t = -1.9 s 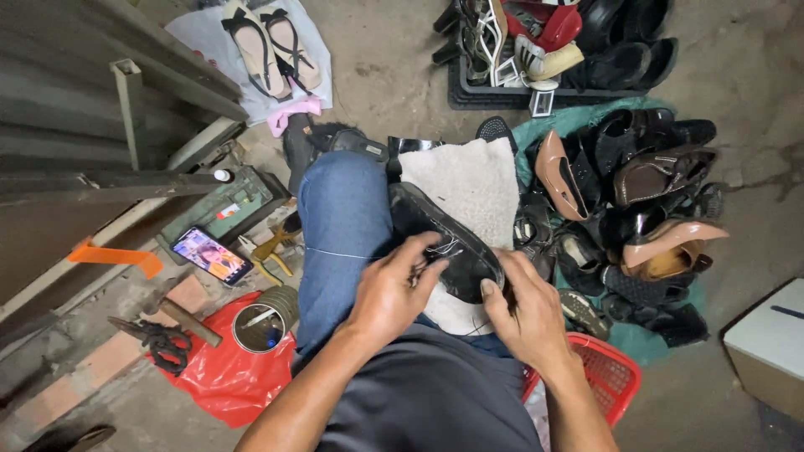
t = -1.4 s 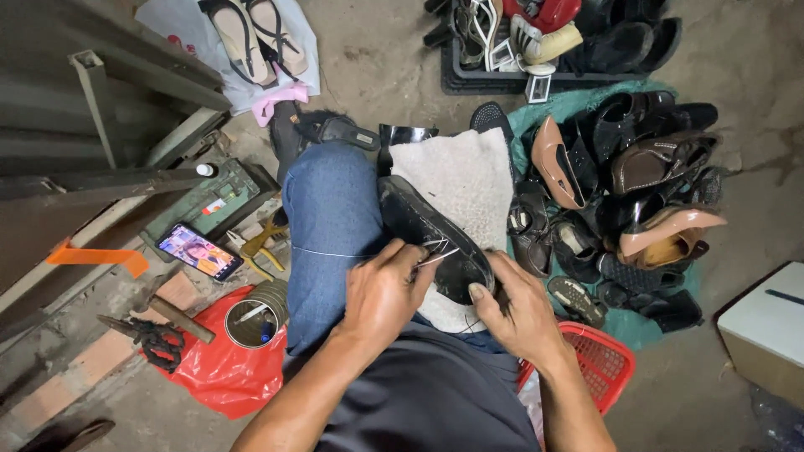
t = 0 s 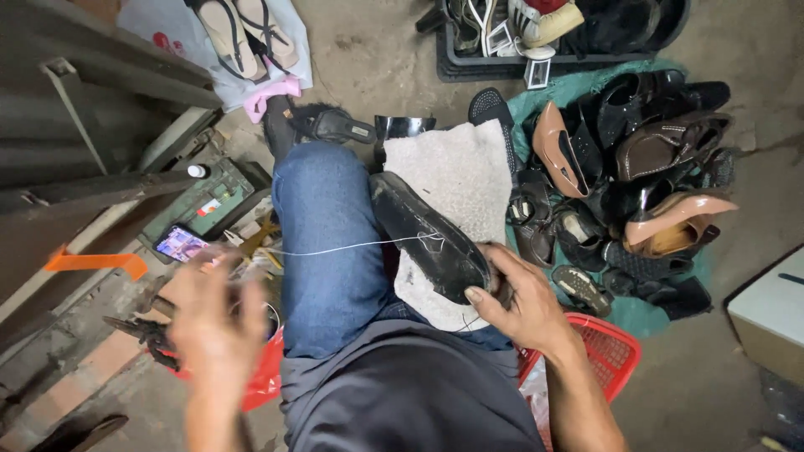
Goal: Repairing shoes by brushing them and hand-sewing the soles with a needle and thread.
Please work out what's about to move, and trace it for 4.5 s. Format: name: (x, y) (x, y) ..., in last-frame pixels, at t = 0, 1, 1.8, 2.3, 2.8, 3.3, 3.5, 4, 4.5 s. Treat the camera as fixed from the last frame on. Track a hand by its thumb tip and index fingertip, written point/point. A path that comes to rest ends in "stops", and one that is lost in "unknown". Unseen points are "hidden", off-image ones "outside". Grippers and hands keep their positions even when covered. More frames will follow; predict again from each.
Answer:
sewing awl: (234, 299) (429, 301) (417, 264) (444, 253) (445, 249) (404, 249) stops
white thread: (352, 246) (337, 247) (326, 233) stops
left hand: (263, 280)/(243, 261) (433, 293)/(443, 260) (416, 281)/(423, 246) (428, 282)/(447, 256) (423, 280)/(447, 260) (394, 274)/(419, 254) (398, 269)/(421, 248) (399, 268)/(419, 252) (396, 266)/(416, 255)
right hand: (474, 294)/(471, 252) (541, 296)/(544, 285) (484, 269)/(489, 288) (495, 253)/(487, 271) (481, 265)/(485, 270) (444, 284)/(462, 256) (444, 282)/(465, 255) (445, 282)/(464, 254) (435, 283)/(452, 256)

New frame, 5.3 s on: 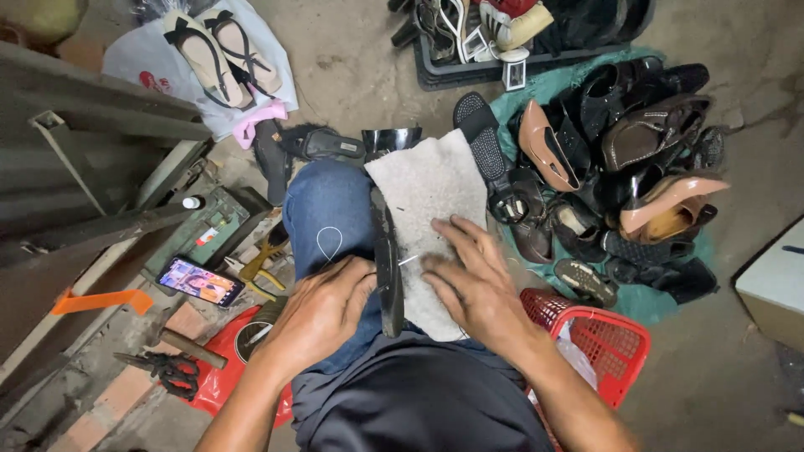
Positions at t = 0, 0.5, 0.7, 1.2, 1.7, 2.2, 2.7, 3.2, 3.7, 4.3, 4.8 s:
black shoe: (387, 261) (389, 260) (384, 262) (380, 261) (380, 261) (402, 252) (411, 249) stops
sewing awl: (400, 262) (403, 261) (369, 275) (291, 305) (327, 294) (365, 316) (392, 274) (236, 340) (397, 284) (441, 324) (440, 319)
white thread: (329, 246) (333, 243) (332, 245) (342, 259) (341, 249) (321, 254) (319, 252) (341, 284) (328, 272) (504, 249) (441, 274)
left hand: (371, 280)/(372, 286) (378, 288)/(374, 282) (370, 291)/(353, 290) (310, 303)/(283, 320) (350, 290)/(344, 263) (386, 316)/(383, 330) (407, 270)/(407, 264) (262, 337)/(265, 338) (387, 296)/(385, 267) (421, 319)/(429, 284) (426, 313)/(432, 282)
right hand: (425, 275)/(424, 262) (432, 270)/(421, 254) (427, 281)/(421, 251) (434, 323)/(417, 313) (376, 349)/(390, 271) (419, 310)/(434, 274) (433, 305)/(446, 284) (446, 307)/(447, 271) (447, 309)/(445, 276) (594, 237)/(586, 250) (459, 321)/(463, 265)

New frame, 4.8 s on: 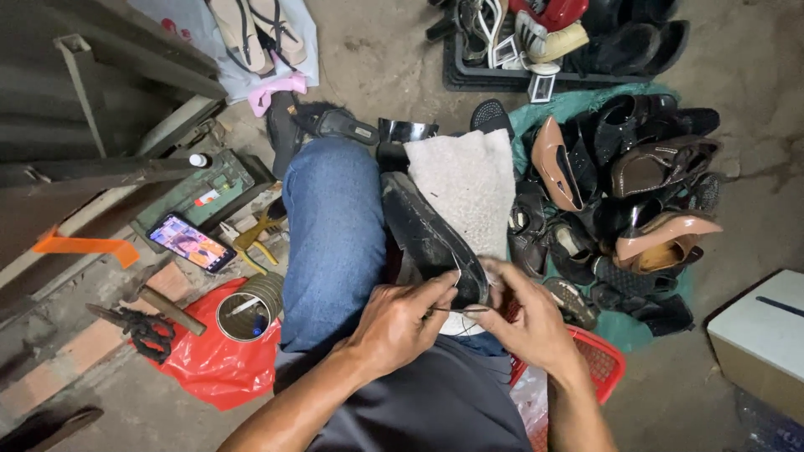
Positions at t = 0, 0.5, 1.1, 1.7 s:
sewing awl: (457, 310) (464, 294) (455, 267) (461, 264)
white thread: (457, 266) (476, 255) stops
left hand: (442, 303)/(453, 272) (455, 283)/(470, 259) (438, 294)/(461, 265) (456, 292)/(479, 259)
right hand: (470, 314)/(479, 260) (492, 285)/(491, 286) (505, 265)/(492, 266) (518, 265)/(503, 272)

